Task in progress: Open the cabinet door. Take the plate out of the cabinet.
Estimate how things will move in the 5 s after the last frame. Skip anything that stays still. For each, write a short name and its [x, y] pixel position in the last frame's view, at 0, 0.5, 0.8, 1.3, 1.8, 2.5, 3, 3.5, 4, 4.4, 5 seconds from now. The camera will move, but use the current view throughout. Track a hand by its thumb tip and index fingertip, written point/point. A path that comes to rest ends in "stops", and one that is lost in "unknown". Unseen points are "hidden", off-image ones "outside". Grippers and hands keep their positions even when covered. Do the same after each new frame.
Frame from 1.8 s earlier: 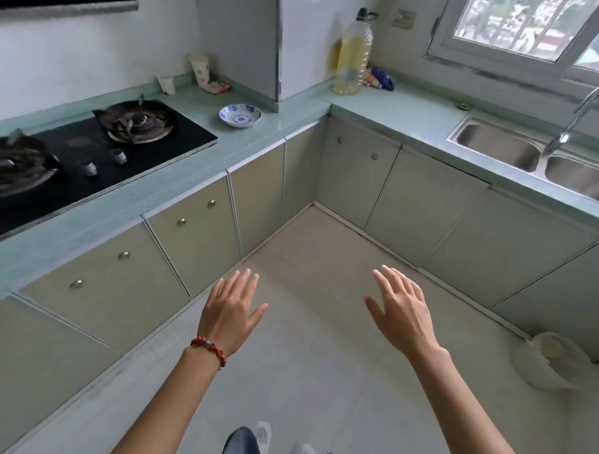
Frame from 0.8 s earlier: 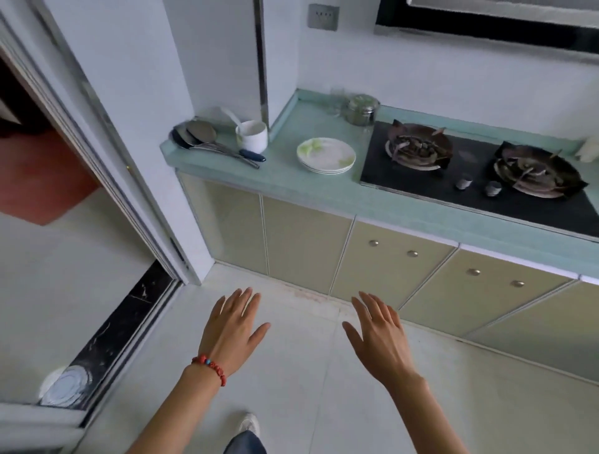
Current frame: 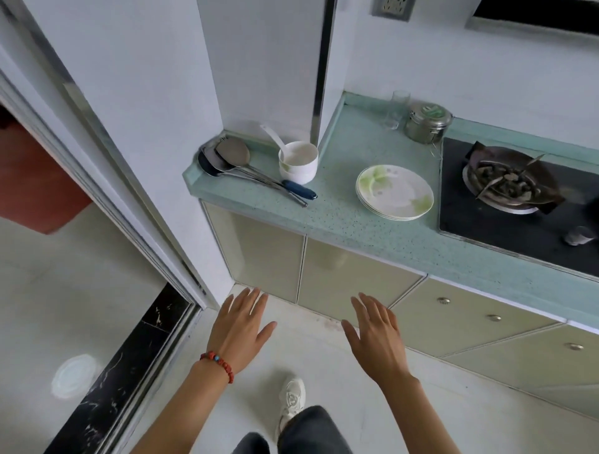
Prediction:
olive cabinet door: [260, 257] [260, 257] [260, 257] [261, 254] [238, 255] [220, 264] [215, 269] [205, 269] [183, 274] stops
olive cabinet door: [351, 283] [351, 283] [351, 283] [362, 288] [366, 300] [367, 319] [376, 333] [390, 345] [411, 360] stops
left hand: [271, 305]/[257, 315] [276, 254]/[267, 264] [282, 247]/[281, 241] [297, 231]/[297, 223] [273, 259]/[274, 258] [232, 286]/[226, 290] [203, 294]/[199, 289] [160, 300]/[153, 292] [217, 327]/[217, 304] [263, 314]/[261, 294] [292, 301]/[292, 288]
right hand: [346, 320]/[355, 298] [328, 277]/[338, 265] [314, 256]/[316, 251] [311, 239]/[316, 234] [310, 271]/[309, 272] [321, 319]/[321, 325] [348, 358]/[350, 359] [370, 397]/[382, 402] [308, 362]/[323, 357] [328, 334]/[341, 328] [330, 315]/[340, 311]

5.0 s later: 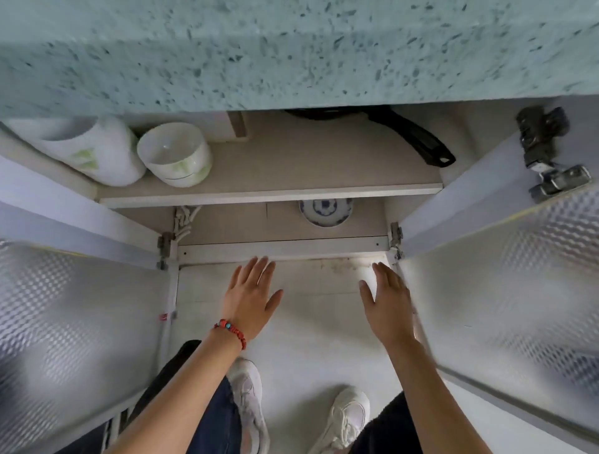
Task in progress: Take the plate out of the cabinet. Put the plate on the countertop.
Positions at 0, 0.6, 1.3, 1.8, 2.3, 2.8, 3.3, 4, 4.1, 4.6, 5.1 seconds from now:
blue and white floral plate: [326, 209] [326, 209] [324, 208] [321, 223] [321, 261] [353, 294] [489, 376] hidden hidden hidden hidden
left hand: [280, 289]/[270, 262] [302, 234]/[293, 218] [303, 201]/[305, 199] [301, 216]/[297, 206] [292, 260]/[290, 251] [303, 289]/[307, 274] [317, 329]/[316, 289] outside outside unknown
right hand: [363, 283]/[375, 266] [343, 231]/[351, 223] [349, 206]/[346, 209] [348, 223]/[342, 220] [353, 263]/[350, 256] [395, 300]/[390, 291] [509, 372]/[503, 344] unknown

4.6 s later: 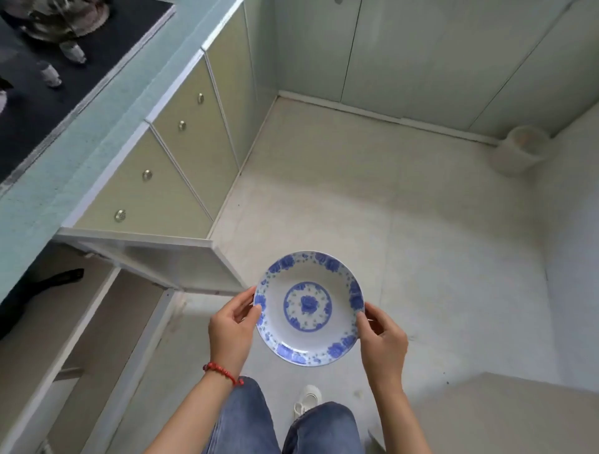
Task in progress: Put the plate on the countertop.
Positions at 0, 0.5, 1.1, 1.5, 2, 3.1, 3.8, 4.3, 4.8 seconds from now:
blue and white floral plate: [308, 307] [370, 218] [419, 97] [460, 40] outside outside outside outside outside
left hand: [259, 307]/[256, 285] [325, 211]/[321, 195] [380, 90]/[379, 79] [423, 37]/[423, 26] outside outside outside outside outside
right hand: [357, 310]/[356, 300] [417, 224]/[416, 216] [460, 103]/[460, 96] [497, 43]/[497, 36] outside outside outside outside outside

